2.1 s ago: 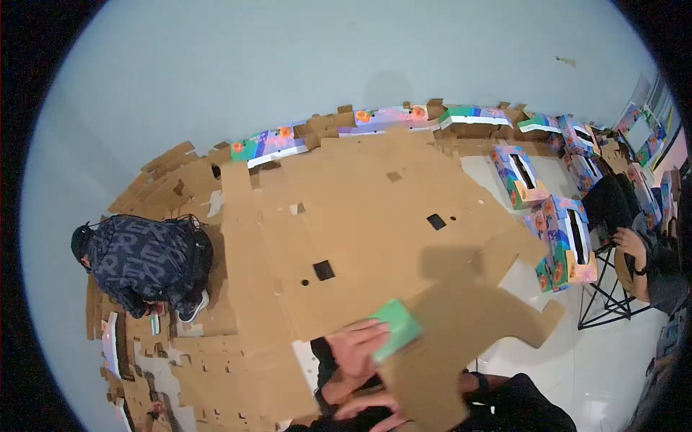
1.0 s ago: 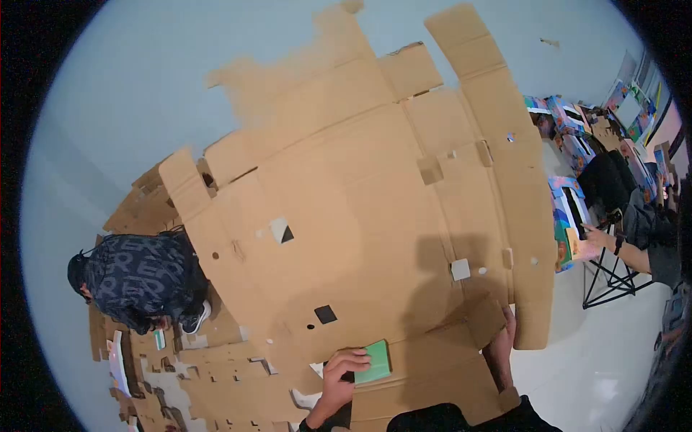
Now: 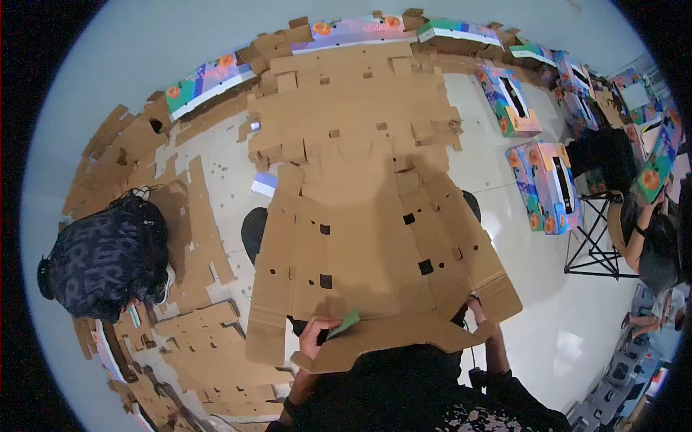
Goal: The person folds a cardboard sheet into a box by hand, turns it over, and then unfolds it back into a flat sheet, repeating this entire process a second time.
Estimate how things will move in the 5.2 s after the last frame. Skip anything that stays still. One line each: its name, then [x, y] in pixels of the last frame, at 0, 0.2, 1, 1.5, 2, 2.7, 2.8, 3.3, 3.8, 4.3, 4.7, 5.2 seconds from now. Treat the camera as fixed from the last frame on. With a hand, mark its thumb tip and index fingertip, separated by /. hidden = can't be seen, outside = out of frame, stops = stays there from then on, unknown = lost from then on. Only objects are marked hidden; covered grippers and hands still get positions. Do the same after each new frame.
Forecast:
peach-print cardboard box sheet: [370, 246] [368, 239] [361, 229] [363, 230] [365, 239] [364, 227] [365, 226] [366, 225] [367, 229] [360, 200] [334, 199] [335, 181]
left hand: [346, 339]/[336, 325] [343, 337]/[334, 319] [298, 314]/[261, 277] [317, 318]/[292, 292] [335, 311]/[342, 285] [329, 260]/[301, 238] [327, 254]/[308, 237] [320, 241]/[322, 234] [322, 248]/[324, 238] [327, 285]/[300, 255] [281, 226]/[190, 188] [242, 201]/[232, 179]
right hand: [465, 299]/[474, 279] [481, 293]/[502, 250] [459, 289]/[475, 267] [444, 291]/[460, 263] [430, 290]/[409, 267] [417, 243]/[426, 222] [417, 240]/[422, 223] [417, 230]/[413, 223] [408, 234]/[403, 232] [424, 253]/[431, 208] [431, 253]/[424, 179] [450, 179]/[466, 108]

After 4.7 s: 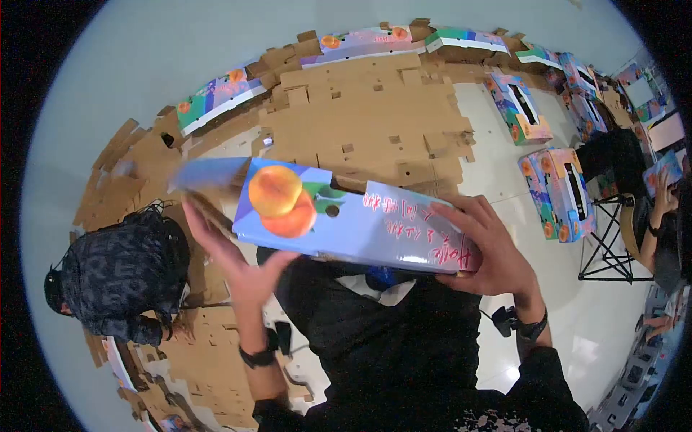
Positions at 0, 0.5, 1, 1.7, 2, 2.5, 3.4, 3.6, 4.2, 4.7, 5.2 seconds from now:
peach-print cardboard box sheet: [351, 221] [352, 203] [354, 167] [386, 264] [388, 261] [389, 261] [385, 255] stops
left hand: [298, 248]/[205, 209] [259, 224]/[247, 201] [267, 193]/[286, 162] [355, 312]/[350, 294] [331, 333]/[313, 308] [363, 334]/[340, 301] [331, 289]/[313, 260] [340, 252]/[328, 237] [337, 253]/[341, 243] [338, 254]/[341, 245] [339, 256]/[343, 253]
right hand: [449, 272]/[442, 199] [467, 197]/[483, 126] [418, 214]/[411, 128] [447, 283]/[451, 247] [462, 307]/[470, 275] [444, 318]/[449, 276] [445, 269]/[455, 231] [429, 238]/[438, 218] [428, 236]/[421, 232] [433, 231]/[429, 225] [427, 238]/[429, 228]

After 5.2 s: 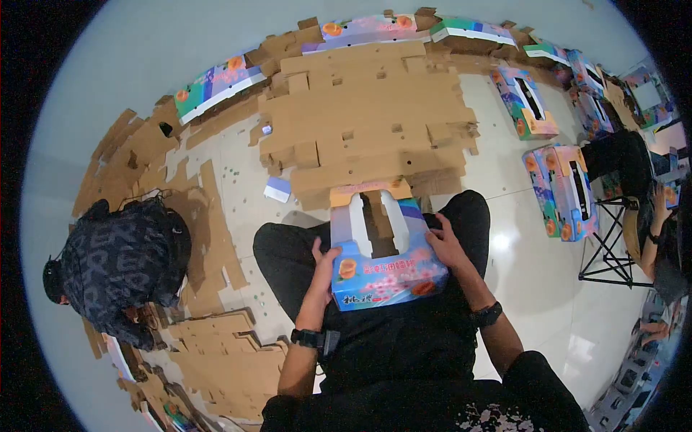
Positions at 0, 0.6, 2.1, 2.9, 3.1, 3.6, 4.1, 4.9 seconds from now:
peach-print cardboard box sheet: [384, 244] [456, 141] [579, 175] stops
peach-print cardboard box sheet: [368, 106] [368, 106] [369, 106] [358, 228] [332, 231] [330, 222] [332, 221] [375, 237]
left hand: [337, 248]/[341, 245] [487, 262]/[428, 220] [275, 281]/[270, 274] [370, 347]/[361, 325] [348, 365]/[331, 344] [344, 312]/[278, 300] [308, 297]/[269, 280] [302, 339]/[272, 315]
right hand: [427, 233]/[430, 221] [493, 250]/[514, 221] [448, 157]/[460, 151] [381, 382]/[368, 360] [422, 307]/[430, 285] [390, 304]/[410, 252] [386, 304]/[395, 259] [496, 307]/[504, 281]

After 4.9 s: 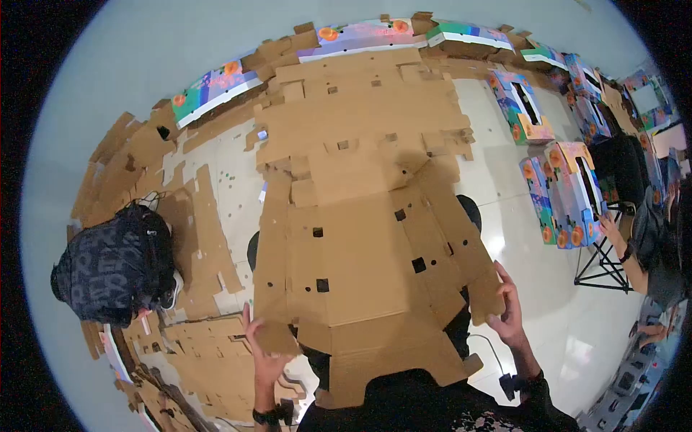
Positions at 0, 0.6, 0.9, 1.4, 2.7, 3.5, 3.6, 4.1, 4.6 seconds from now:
left hand: [295, 346]/[265, 322] [280, 322]/[261, 314] [301, 333]/[276, 318] [300, 353]/[282, 342] [333, 305]/[324, 276] [331, 294]/[309, 270] [331, 288]/[309, 267] [318, 272]/[321, 260] [324, 267]/[324, 257]
right hand: [485, 317]/[495, 292] [488, 309]/[489, 262] [478, 311]/[481, 268] [457, 308]/[473, 282] [435, 288]/[431, 251] [415, 276]/[420, 264] [418, 266]/[427, 250] [425, 255]/[421, 244] [414, 254]/[411, 250]

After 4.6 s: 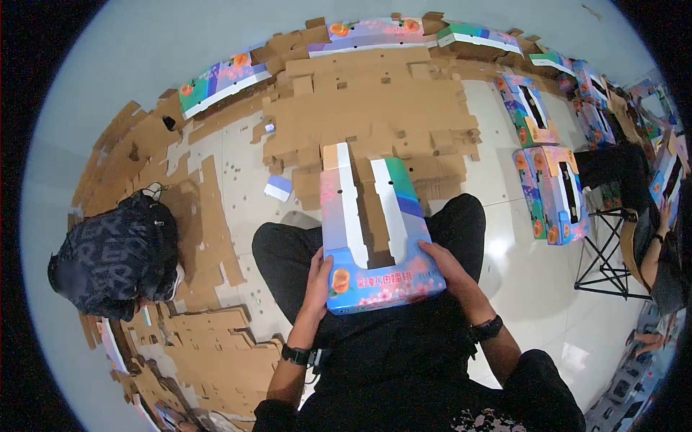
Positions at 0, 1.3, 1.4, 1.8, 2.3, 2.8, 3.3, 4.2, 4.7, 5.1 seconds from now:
peach-print cardboard box sheet: [376, 232] [387, 142] [382, 141] [391, 222] [384, 256] [385, 251] [382, 248] [379, 247] stops
left hand: [330, 258]/[329, 249] [256, 188]/[289, 157] [259, 182]/[290, 151] [312, 219]/[332, 199] [349, 305]/[344, 284] [342, 327]/[320, 295] [357, 300]/[331, 256] [326, 276]/[313, 244] [325, 248]/[327, 245] [322, 245]/[328, 246]
right hand: [420, 248]/[417, 245] [384, 276]/[402, 204] [402, 251]/[418, 170] [427, 209]/[424, 174] [444, 280]/[453, 249] [447, 310]/[453, 283] [429, 292]/[439, 260] [425, 255]/[439, 227] [422, 240]/[421, 237] [423, 237]/[422, 236]

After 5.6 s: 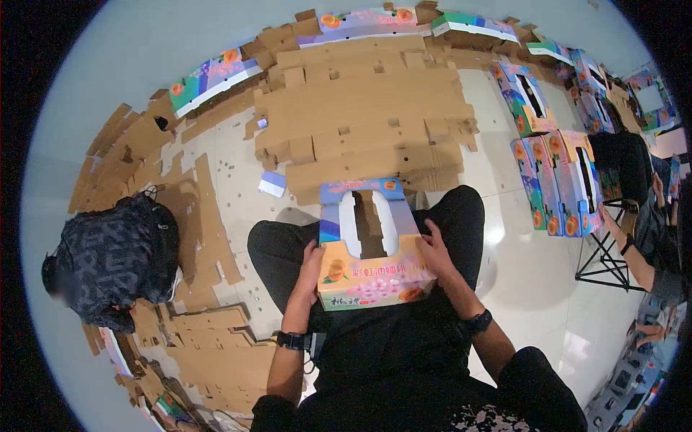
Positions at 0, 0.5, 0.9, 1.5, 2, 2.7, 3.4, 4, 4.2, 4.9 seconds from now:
peach-print cardboard box sheet: [372, 245] [364, 190] [515, 136] [592, 170] stops
peach-print cardboard box sheet: [364, 102] [364, 102] [364, 102] [364, 102] [375, 93] [373, 91] [349, 222] [341, 234] [360, 251] [364, 247]
left hand: [321, 243]/[328, 241] [364, 267]/[314, 236] [465, 265]/[460, 231] [299, 278]/[299, 272] [300, 277]/[302, 272] [299, 274]/[301, 270] [314, 316]/[309, 310] [338, 330]/[324, 315] [343, 338]/[330, 323] [281, 335]/[259, 320]
right hand: [416, 236]/[423, 223] [432, 261]/[447, 222] [553, 189]/[554, 187] [593, 180]/[604, 180] [435, 157]/[451, 144] [444, 151]/[449, 152] [408, 352]/[389, 329] [435, 314]/[439, 288] [452, 327]/[450, 310] [483, 301]/[492, 267]

